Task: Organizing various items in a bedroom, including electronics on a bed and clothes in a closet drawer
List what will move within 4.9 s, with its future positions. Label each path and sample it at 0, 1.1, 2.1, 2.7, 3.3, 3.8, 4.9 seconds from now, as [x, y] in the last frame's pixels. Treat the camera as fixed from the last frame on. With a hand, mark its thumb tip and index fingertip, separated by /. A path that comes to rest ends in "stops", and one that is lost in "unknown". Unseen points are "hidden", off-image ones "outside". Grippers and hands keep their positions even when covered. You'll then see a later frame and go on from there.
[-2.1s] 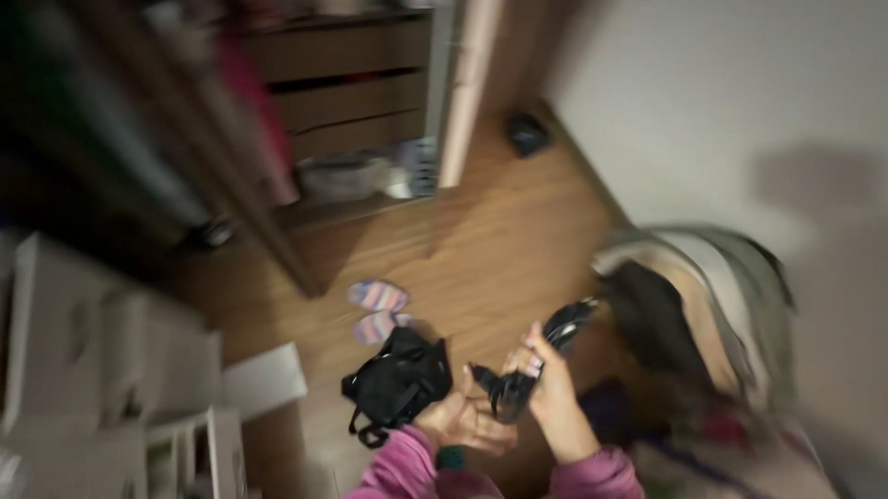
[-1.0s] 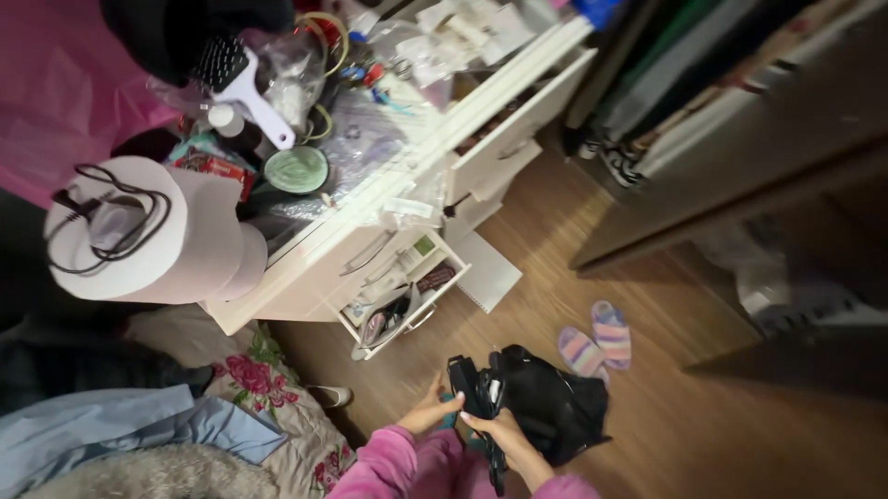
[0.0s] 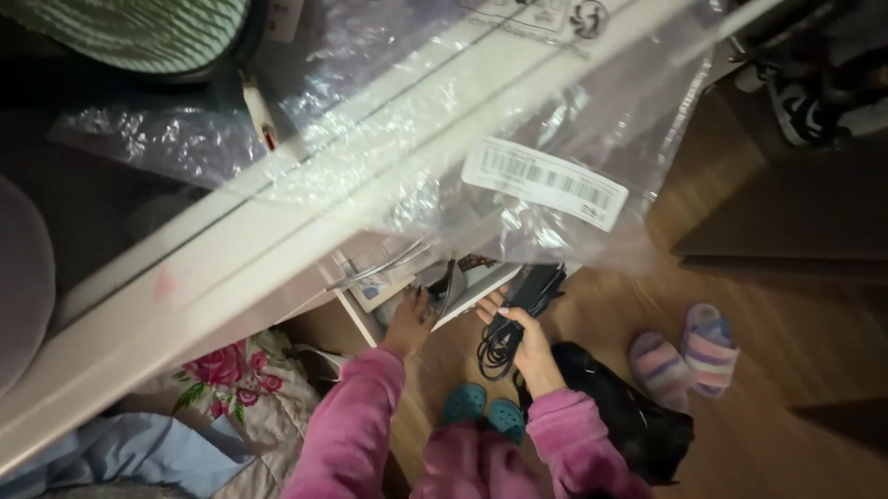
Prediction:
black hair straightener with cord: [520, 310] [567, 387] [504, 242] stops
black Lenovo laptop: hidden hidden hidden outside outside outside [450, 498]
white drawer with metal handle, holding a white box: hidden [413, 317] [470, 256] stops
left hand: [438, 314]/[425, 289] [468, 336]/[460, 320] [523, 403]/[513, 366] outside outside outside [395, 439]/[363, 405]
right hand: [497, 306]/[493, 289] [544, 399]/[553, 373] [500, 278]/[534, 206] outside/[483, 498] outside outside [540, 451]/[533, 415]

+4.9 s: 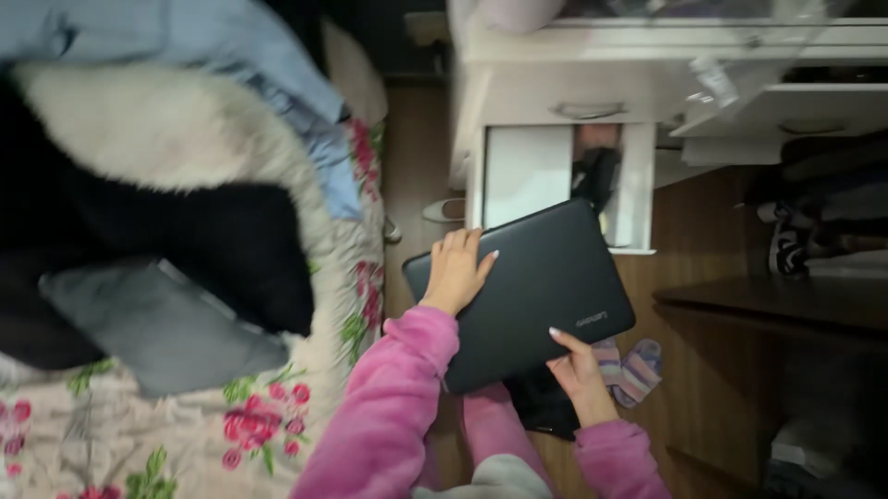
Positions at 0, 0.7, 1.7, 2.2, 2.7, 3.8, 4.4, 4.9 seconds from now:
black Lenovo laptop: [520, 294] [564, 191] [535, 235] hidden hidden hidden hidden hidden
white drawer with metal handle, holding a white box: [562, 187] [562, 187] [534, 262] hidden hidden hidden hidden hidden
left hand: [494, 256]/[480, 230] [531, 217]/[526, 185] [426, 262]/[464, 274] [431, 180]/[457, 170] [488, 216]/[486, 195] [344, 395]/[303, 386] [302, 450]/[268, 472] outside
right hand: [551, 329]/[553, 312] [573, 222]/[572, 224] [630, 263]/[611, 266] [612, 201]/[583, 186] [546, 196]/[555, 187] [418, 273]/[392, 227] [292, 309]/[243, 298] [263, 416]/[211, 430]

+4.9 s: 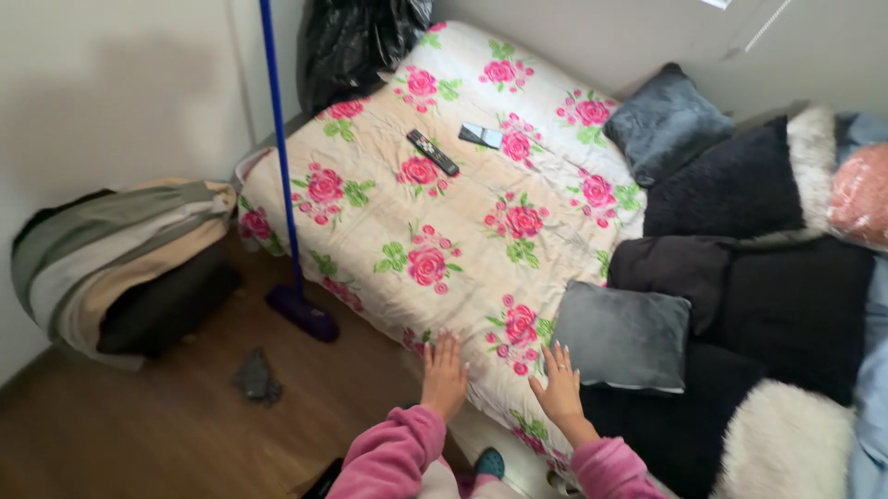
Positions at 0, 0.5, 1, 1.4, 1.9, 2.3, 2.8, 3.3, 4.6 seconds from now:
black remote control: [433, 152] [433, 152] [433, 152] [433, 152] [432, 161] [440, 206] [462, 286] outside outside
left hand: [469, 362]/[460, 334] [430, 271]/[427, 245] [417, 236]/[413, 215] [386, 230]/[385, 222] [351, 294]/[345, 276] [405, 215]/[414, 231] [456, 286]/[466, 320] [449, 486]/outside outside
right hand: [530, 375]/[543, 342] [455, 285]/[468, 251] [440, 233]/[448, 210] [437, 198]/[446, 180] [444, 199]/[453, 193] [439, 254]/[443, 255] [409, 328]/[432, 338] [383, 461]/[388, 491] outside

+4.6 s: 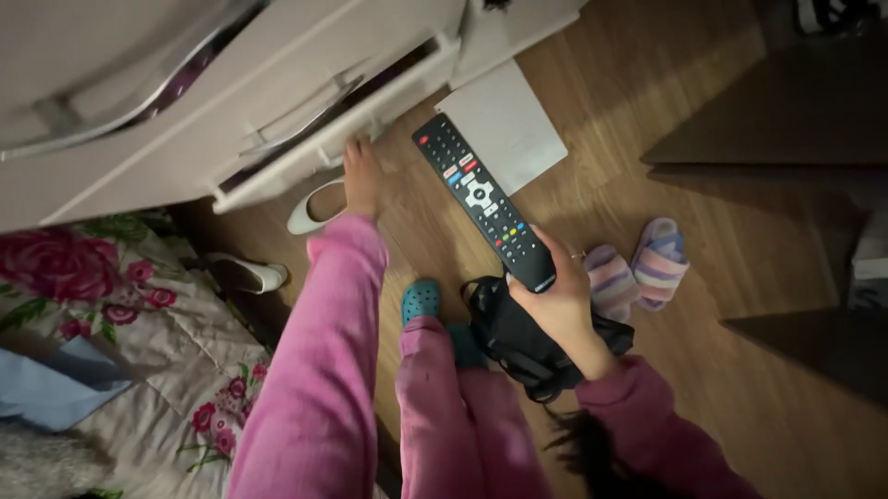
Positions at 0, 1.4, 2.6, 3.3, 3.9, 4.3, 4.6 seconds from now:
left hand: [389, 183]/[366, 137] [364, 149]/[353, 128] outside outside outside outside outside
right hand: [509, 279]/[535, 225] [454, 215]/[464, 194] outside outside outside outside outside

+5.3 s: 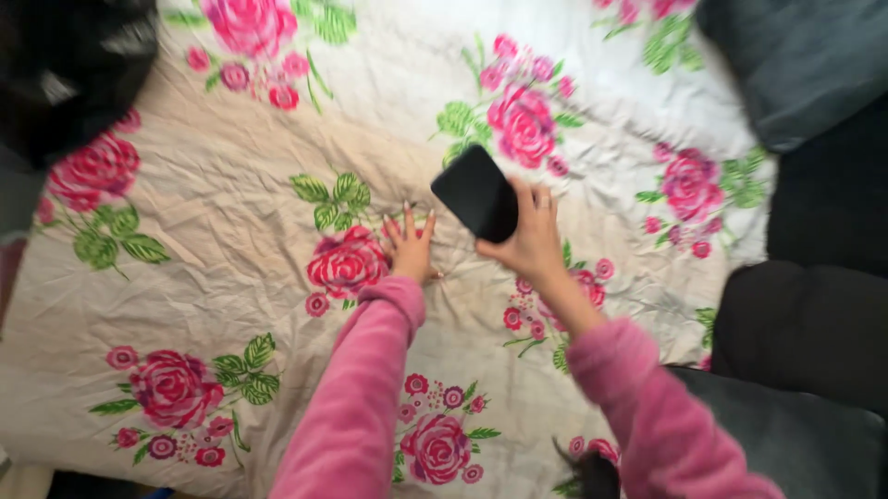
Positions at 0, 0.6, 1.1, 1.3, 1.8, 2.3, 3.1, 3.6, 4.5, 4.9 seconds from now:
black smartphone: [477, 194] outside outside outside outside outside outside outside outside outside
left hand: [445, 273]/[433, 215] outside outside outside outside outside outside outside outside outside
right hand: [481, 244]/[509, 176] outside outside outside outside outside outside outside outside outside

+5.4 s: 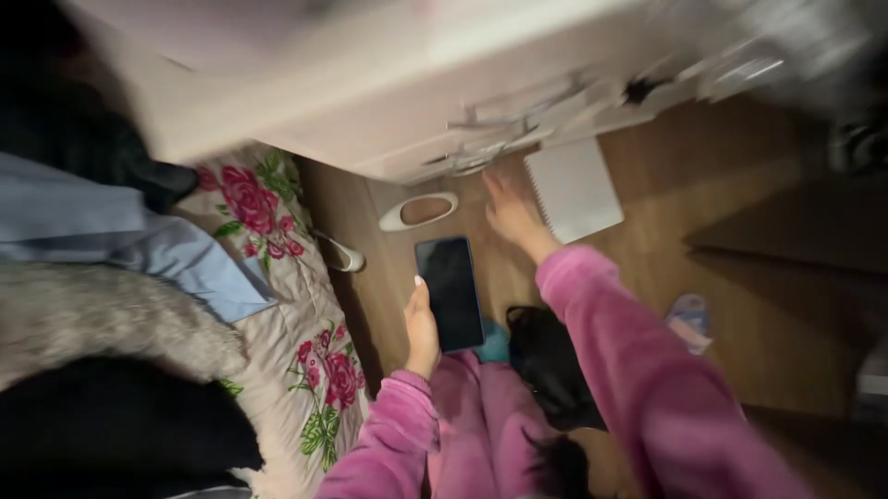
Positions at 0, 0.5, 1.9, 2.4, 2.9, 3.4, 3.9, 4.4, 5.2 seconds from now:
black smartphone: [450, 294] [450, 280] [579, 193] [548, 196] [531, 155] [535, 171] hidden hidden hidden
white drawer with metal handle, holding pouches: [486, 155] [495, 157] [525, 190] [525, 190] [525, 190] [525, 190] [502, 151] [487, 156] hidden
left hand: [425, 274]/[434, 272] [426, 260]/[433, 262] [483, 178]/[509, 172] [476, 175]/[484, 169] [479, 184]/[492, 174] [512, 286]/[523, 279] [477, 186]/[461, 159] [465, 305]/[452, 273] [396, 440]/[355, 430]
right hand: [489, 206]/[485, 174] [484, 214]/[487, 178] [591, 217]/[586, 217] [560, 216]/[562, 211] [535, 163]/[542, 156] [575, 211]/[576, 233] [544, 154]/[550, 143] [514, 302]/[510, 281] [466, 314]/[447, 285]

